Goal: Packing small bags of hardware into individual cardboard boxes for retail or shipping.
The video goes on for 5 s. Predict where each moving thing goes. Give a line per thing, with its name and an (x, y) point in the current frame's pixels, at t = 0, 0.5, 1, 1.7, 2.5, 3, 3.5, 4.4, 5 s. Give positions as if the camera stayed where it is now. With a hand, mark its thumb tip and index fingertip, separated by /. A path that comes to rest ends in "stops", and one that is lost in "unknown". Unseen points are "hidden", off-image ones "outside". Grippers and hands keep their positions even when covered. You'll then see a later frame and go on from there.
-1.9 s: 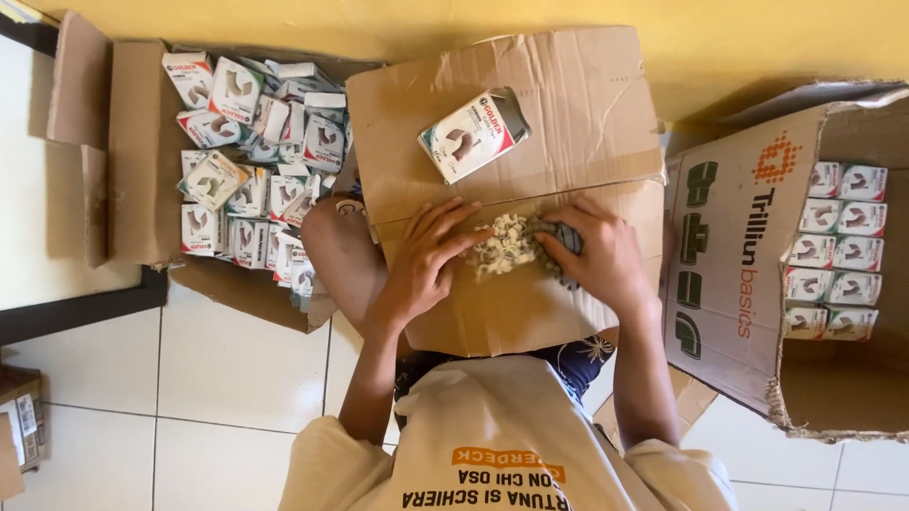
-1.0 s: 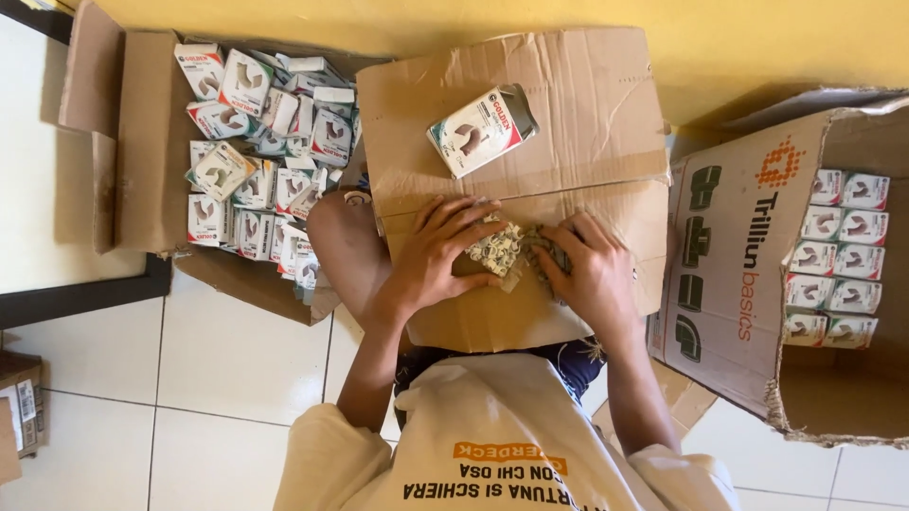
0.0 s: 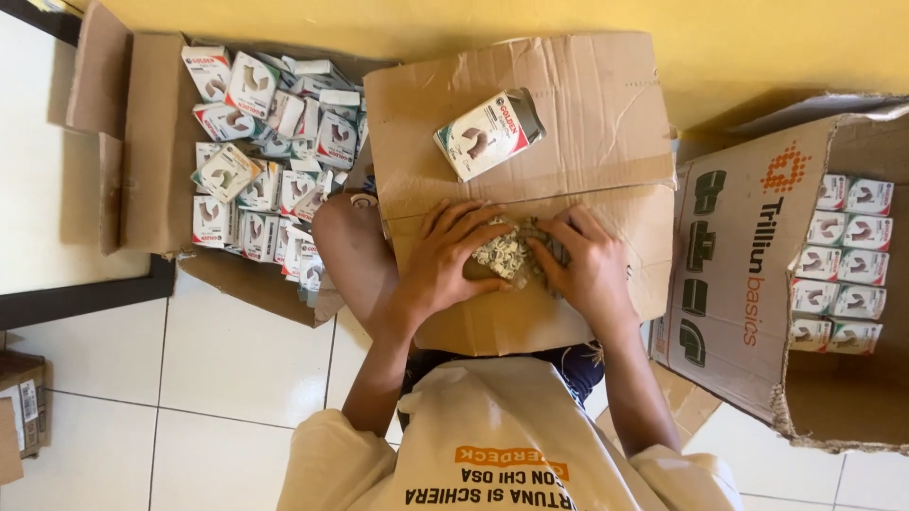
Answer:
clear bag of white cable clips: (503, 254) (501, 254) (502, 252) (491, 237) (489, 242) (485, 243) (504, 224) (513, 232) (510, 231)
gray checkered cloth: (551, 248) (547, 245) (548, 249) (536, 244) (521, 235) (502, 228) (531, 248) (565, 242) (563, 241)
left hand: (508, 294)/(512, 229) (508, 291)/(511, 231) (511, 285)/(505, 220) (490, 264)/(485, 222) (491, 257)/(493, 221) (490, 259)/(489, 212) (492, 249)/(492, 212) (475, 236)/(494, 209) (476, 237)/(492, 209)
right hand: (530, 243)/(538, 228) (529, 236)/(536, 223) (524, 244)/(529, 231) (516, 238)/(523, 225) (506, 239)/(510, 218) (493, 226)/(498, 208) (510, 251)/(513, 233) (548, 227)/(555, 215) (549, 229)/(557, 215)

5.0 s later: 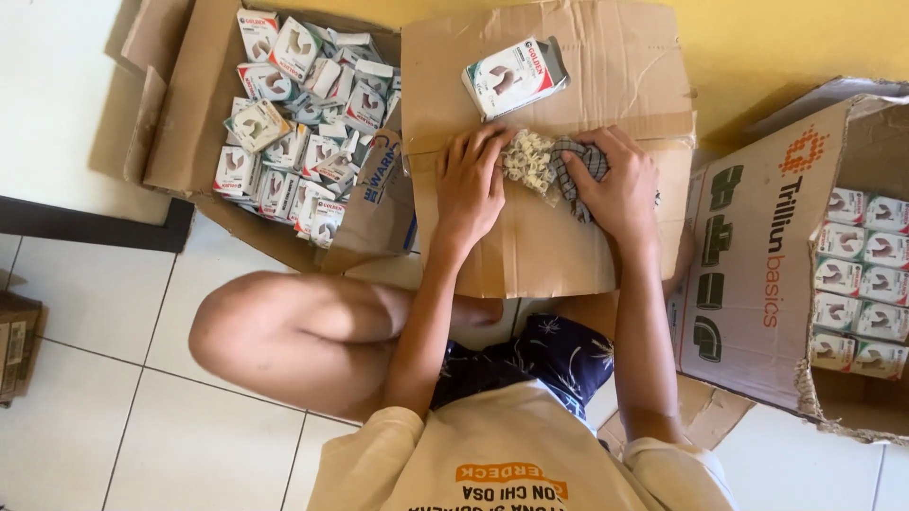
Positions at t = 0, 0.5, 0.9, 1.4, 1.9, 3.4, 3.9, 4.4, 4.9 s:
clear bag of white cable clips: (528, 160) (531, 162) (531, 162) (530, 162) (519, 143) (515, 149) (521, 148) (521, 154) (527, 159)
gray checkered cloth: (581, 169) (582, 171) (585, 172) (584, 171) (561, 159) (537, 170) (546, 172) (559, 161) (570, 163)
left hand: (494, 164)/(512, 136) (495, 165)/(513, 138) (494, 163)/(509, 144) (496, 158)/(511, 138) (512, 164)/(506, 132) (503, 174)/(505, 133) (504, 175)/(507, 131) (507, 173)/(515, 135) (519, 179)/(523, 138)
right hand: (568, 155)/(576, 141) (568, 156)/(577, 143) (566, 153)/(576, 142) (565, 155)/(575, 142) (540, 157)/(544, 140) (520, 178)/(525, 166) (529, 176)/(535, 168) (549, 159)/(556, 147) (555, 161)/(557, 140)

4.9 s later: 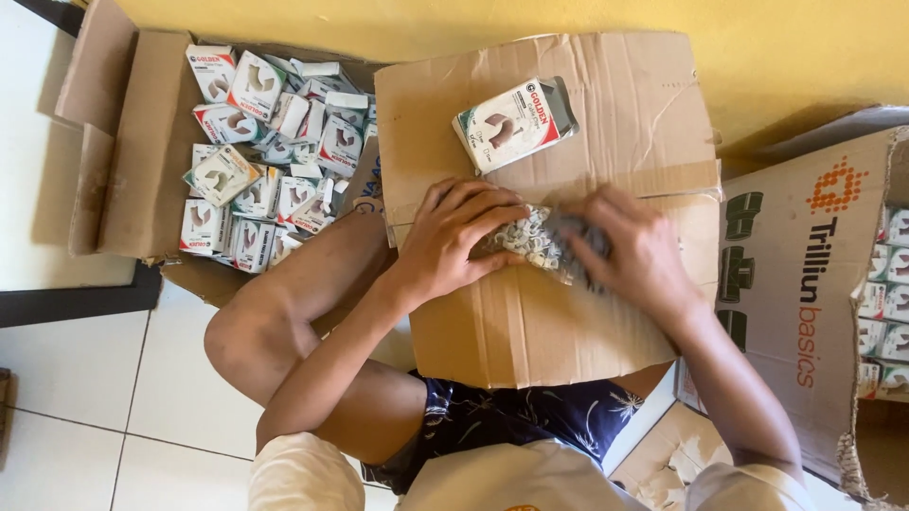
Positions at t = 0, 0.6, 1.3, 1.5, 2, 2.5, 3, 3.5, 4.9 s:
clear bag of white cable clips: (530, 238) (532, 239) (537, 234) (534, 237) (530, 238) (528, 238) (514, 234) (495, 239) (511, 235)
gray checkered cloth: (581, 243) (583, 227) (572, 278) (593, 233) (589, 240) (575, 228) (555, 227) (511, 222) (552, 254)
left hand: (522, 261)/(524, 214) (520, 262)/(522, 213) (520, 261)/(524, 213) (517, 260)/(522, 214) (520, 260)/(522, 213) (516, 261)/(521, 214) (515, 262)/(522, 196) (508, 264)/(509, 184) (515, 263)/(516, 211)
right hand: (563, 240)/(564, 217) (564, 224)/(568, 204) (552, 276)/(554, 264) (578, 223)/(583, 205) (572, 229)/(579, 215) (559, 217)/(569, 203) (545, 219)/(554, 206) (504, 217)/(523, 209) (537, 249)/(554, 243)

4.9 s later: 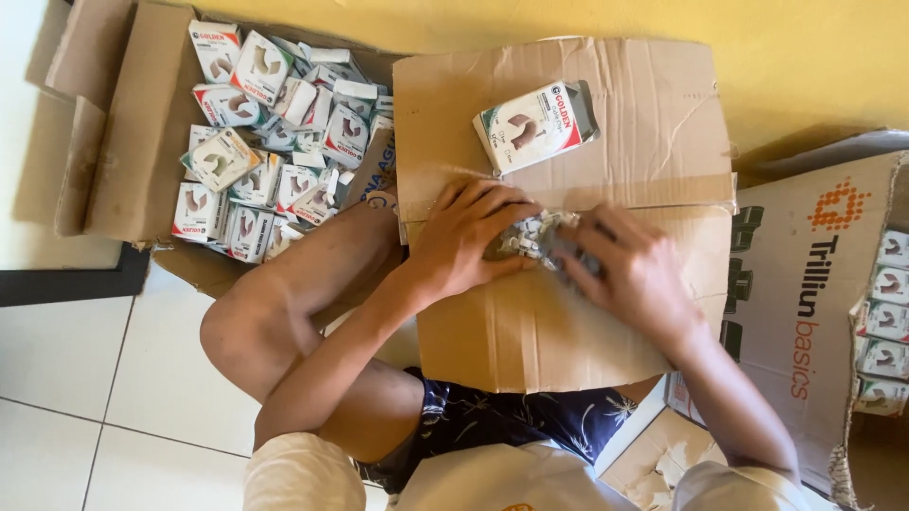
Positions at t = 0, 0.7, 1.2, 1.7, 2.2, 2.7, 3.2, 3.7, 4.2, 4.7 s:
clear bag of white cable clips: (528, 238) (546, 239) (543, 240) (542, 239) (530, 242) (505, 244) (498, 242) (517, 231) (528, 231) (535, 234)
gray checkered cloth: (571, 260) (599, 268) (607, 258) (604, 255) (579, 248) (523, 223) (516, 224) (540, 257) (555, 264) (566, 262)
left hand: (531, 267)/(536, 214) (532, 267)/(536, 213) (532, 265)/(534, 214) (531, 265)/(534, 213) (532, 265)/(532, 214) (517, 264)/(519, 166) (515, 267)/(518, 164) (514, 272)/(525, 170) (522, 262)/(531, 213) (528, 264)/(535, 214)
right hand: (556, 254)/(572, 249) (580, 257)/(587, 250) (587, 242)/(596, 233) (577, 241)/(585, 230) (559, 239)/(567, 225) (516, 221)/(532, 213) (512, 254)/(521, 238) (523, 263)/(534, 257) (538, 259)/(549, 251) (550, 259)/(558, 253)

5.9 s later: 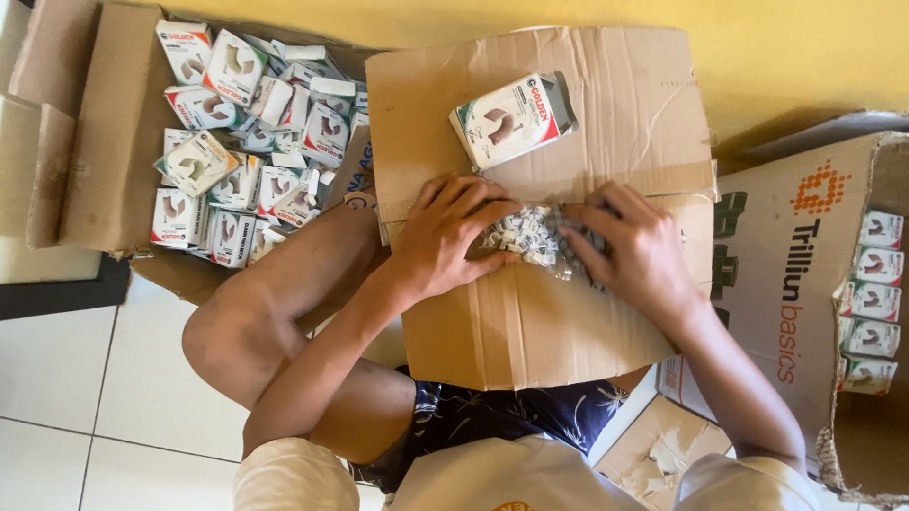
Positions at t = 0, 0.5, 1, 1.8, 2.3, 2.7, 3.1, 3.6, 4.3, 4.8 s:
clear bag of white cable clips: (527, 236) (525, 236) (525, 234) (526, 236) (513, 238) (481, 246) (515, 238) (522, 236) stops
gray checkered cloth: (581, 246) (585, 241) (587, 243) (576, 228) (545, 223) (503, 232) (561, 229) (582, 246) (591, 244) (578, 226)
left hand: (514, 259)/(513, 212) (514, 259)/(515, 212) (515, 259)/(515, 210) (516, 261)/(514, 211) (515, 262)/(521, 188) (501, 260)/(510, 187) (513, 261)/(512, 201) (513, 262)/(511, 208) stops
right hand: (564, 232)/(571, 222) (565, 231)/(573, 219) (566, 234)/(573, 223) (559, 216)/(568, 210) (526, 216)/(540, 207) (493, 235)/(509, 225) (539, 220)/(548, 207) (560, 239)/(577, 235) (569, 237)/(585, 230) (557, 217)/(565, 205)

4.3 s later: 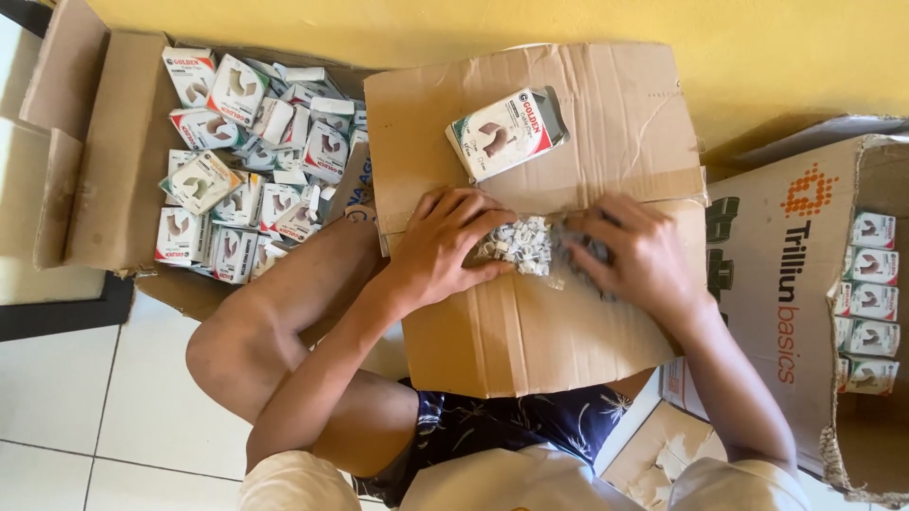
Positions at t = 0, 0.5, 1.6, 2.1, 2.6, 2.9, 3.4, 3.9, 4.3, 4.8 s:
clear bag of white cable clips: (520, 244) (521, 246) (478, 249) (523, 247) (518, 244) (516, 239) (503, 237) (499, 244) (490, 235) (475, 241)
gray checkered cloth: (587, 251) (572, 234) (500, 241) (598, 233) (624, 260) (587, 230) (553, 264) (540, 236) (524, 259) (506, 249)
left hand: (510, 269)/(508, 222) (510, 269)/(510, 222) (491, 271)/(500, 180) (502, 272)/(503, 226) (498, 224)/(482, 184) (509, 263)/(506, 215) (495, 261)/(502, 218) (493, 263)/(499, 216) (490, 263)/(496, 215) (485, 264)/(489, 188)
right hand: (565, 244)/(580, 237) (552, 225)/(560, 214) (485, 259)/(494, 248) (580, 220)/(590, 208) (606, 245)/(611, 235) (566, 215)/(569, 201) (527, 263)/(529, 247) (520, 234)/(532, 223) (504, 261)/(514, 250) (494, 252)/(508, 242)

